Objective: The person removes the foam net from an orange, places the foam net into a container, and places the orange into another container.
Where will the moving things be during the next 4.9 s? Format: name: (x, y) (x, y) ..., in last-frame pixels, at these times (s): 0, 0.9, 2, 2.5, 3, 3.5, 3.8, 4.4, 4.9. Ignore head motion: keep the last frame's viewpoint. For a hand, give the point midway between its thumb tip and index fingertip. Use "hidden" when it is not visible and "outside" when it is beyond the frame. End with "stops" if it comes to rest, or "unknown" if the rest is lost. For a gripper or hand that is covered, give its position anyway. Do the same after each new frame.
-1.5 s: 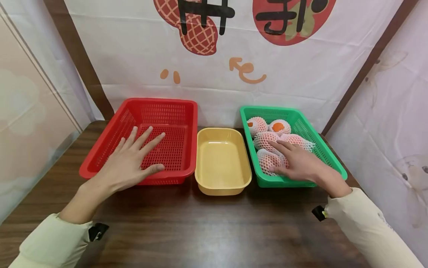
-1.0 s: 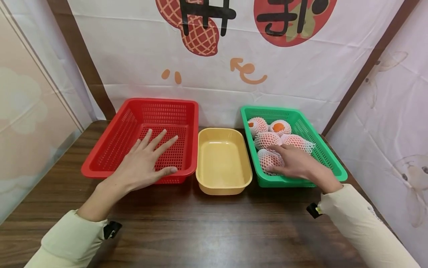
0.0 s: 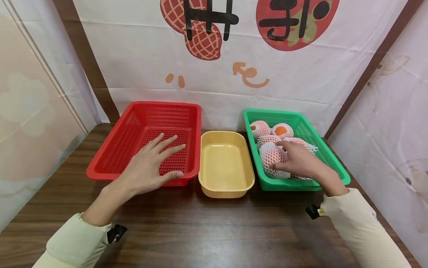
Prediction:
orange: (272, 158) (267, 148) (223, 204) (220, 217) stops
white foam net: (272, 159) (267, 147) (223, 202) (220, 215) stops
left hand: (175, 159) (202, 168) (212, 194) (211, 207) (212, 208) (213, 208) (211, 209) (214, 208) (211, 213)
right hand: (264, 155) (262, 144) (219, 204) (216, 208) stops

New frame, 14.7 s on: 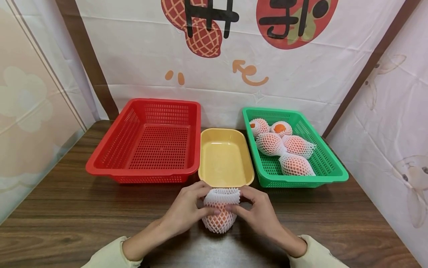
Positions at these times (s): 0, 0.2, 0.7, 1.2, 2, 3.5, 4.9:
white foam net: (220, 209) (220, 208) (221, 208) (220, 207) (221, 205) (222, 203) (223, 200)

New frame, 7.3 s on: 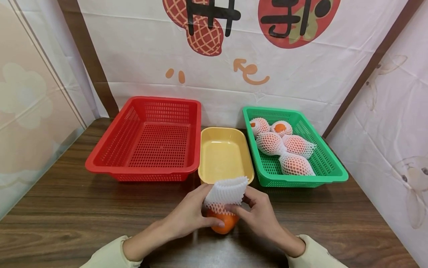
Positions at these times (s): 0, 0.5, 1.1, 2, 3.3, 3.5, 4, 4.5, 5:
orange: (222, 218) (223, 215) (224, 213) (199, 187) (172, 140) (171, 140) (169, 147) (174, 133) (181, 127)
white foam net: (225, 195) (230, 184) (236, 172) (223, 153) (221, 168) stops
left hand: (217, 206) (217, 208) (217, 208) (191, 188) (160, 140) (159, 141) (159, 145) (158, 129) (166, 124)
right hand: (219, 198) (223, 193) (231, 183) (222, 156) (262, 145) (268, 142) (281, 138) (285, 138) (287, 151)

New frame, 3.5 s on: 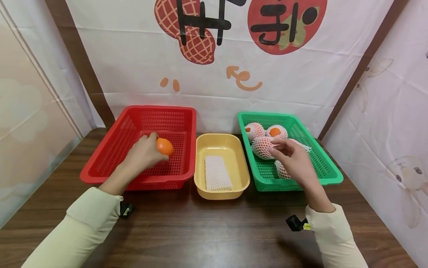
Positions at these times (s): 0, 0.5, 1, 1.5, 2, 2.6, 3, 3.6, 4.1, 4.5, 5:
orange: (164, 147) (163, 154) (166, 140) (170, 133) stops
orange in white foam net: (285, 170) (285, 170) (285, 170) (285, 170) (284, 167) (285, 167) (285, 163) (278, 153) (258, 150) (230, 159) (206, 187)
left hand: (154, 148) (154, 152) (153, 137) (159, 132) (165, 133) (168, 136) (169, 135) (177, 141) (185, 147) (198, 156) (215, 180)
right hand: (261, 146) (275, 142) (279, 142) (282, 154) (277, 162) (275, 165) (278, 159) (278, 146) (265, 145) (244, 157) (218, 183)

